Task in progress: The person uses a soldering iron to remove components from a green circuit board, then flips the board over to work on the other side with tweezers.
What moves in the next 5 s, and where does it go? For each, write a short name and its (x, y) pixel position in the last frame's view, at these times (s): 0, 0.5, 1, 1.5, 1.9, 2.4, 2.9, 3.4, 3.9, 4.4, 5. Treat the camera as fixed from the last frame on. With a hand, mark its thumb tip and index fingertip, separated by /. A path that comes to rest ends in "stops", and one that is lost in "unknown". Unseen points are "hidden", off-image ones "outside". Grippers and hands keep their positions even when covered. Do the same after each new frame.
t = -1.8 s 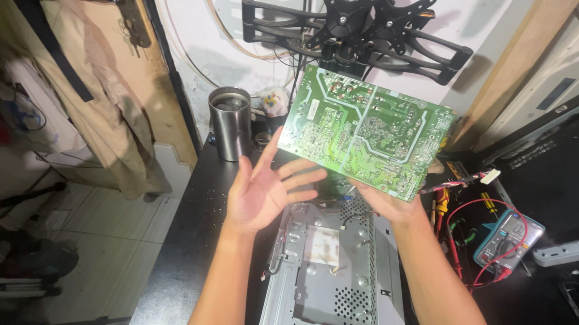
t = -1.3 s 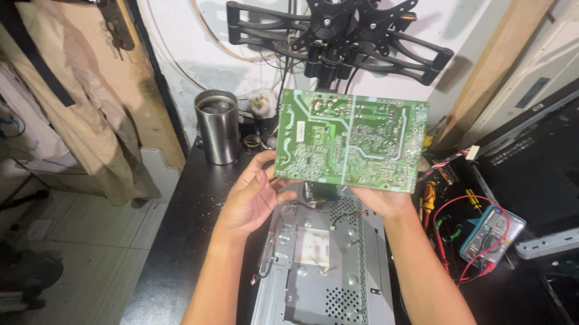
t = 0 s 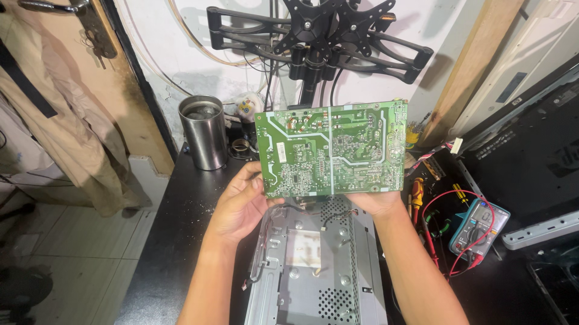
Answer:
green circuit board: (331, 150) (331, 151) (335, 151) (344, 145) (306, 138) (272, 154) (270, 164) (283, 147) (301, 138) (286, 143) (326, 176)
metal tweezers: hidden hidden hidden hidden hidden hidden hidden (338, 170) (361, 156) (349, 162) (399, 173)
left hand: (257, 179)/(268, 167) (260, 182)/(268, 171) (262, 179)/(271, 170) (251, 167)/(273, 159) (224, 165)/(281, 152) (216, 168)/(277, 158) (253, 181)/(263, 150) (283, 188)/(236, 138) (287, 191)/(239, 134) (311, 202)/(245, 143) (315, 234)/(288, 155)
right hand: (381, 141)/(346, 133) (379, 140)/(347, 133) (385, 138)/(349, 131) (389, 138)/(356, 129) (331, 171)/(326, 154) (293, 193)/(290, 172) (300, 188)/(294, 170) (309, 167)/(300, 165) (335, 151)/(323, 144) (321, 154)/(309, 152) (394, 149)/(363, 154)

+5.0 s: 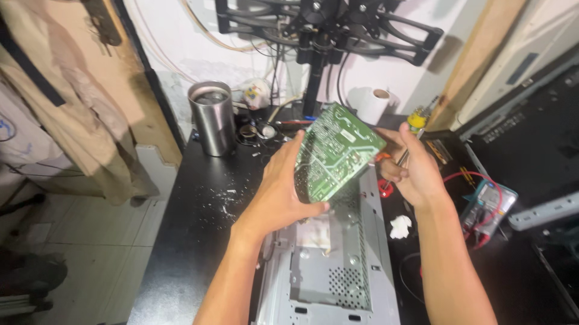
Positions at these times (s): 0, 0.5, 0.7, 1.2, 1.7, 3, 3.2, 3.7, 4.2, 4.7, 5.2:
green circuit board: (337, 152) (343, 196) (343, 197) (338, 198) (413, 186) stops
metal tweezers: (408, 151) (390, 172) (387, 173) (379, 182) (362, 176) hidden hidden hidden hidden (565, 276) (565, 276)
soldering iron with white grip: hidden hidden hidden hidden hidden hidden hidden hidden outside (575, 124) (549, 147)
left hand: (324, 210)/(297, 133) (315, 233)/(337, 161) (312, 234)/(339, 164) (316, 235)/(334, 167) (339, 190)/(336, 162) (313, 220)/(316, 215) (313, 233)/(314, 227) (339, 217)/(341, 213) (389, 121)/(395, 114) (370, 112)/(373, 108) (383, 132)/(389, 127)
right hand: (404, 126)/(372, 133) (378, 185)/(372, 186) (380, 190)/(378, 191) (375, 189)/(382, 184) (368, 183)/(364, 180) (328, 197)/(333, 192) (302, 204)/(311, 204) (356, 185)/(350, 184) outside (574, 133)/outside (571, 157)/(570, 155)

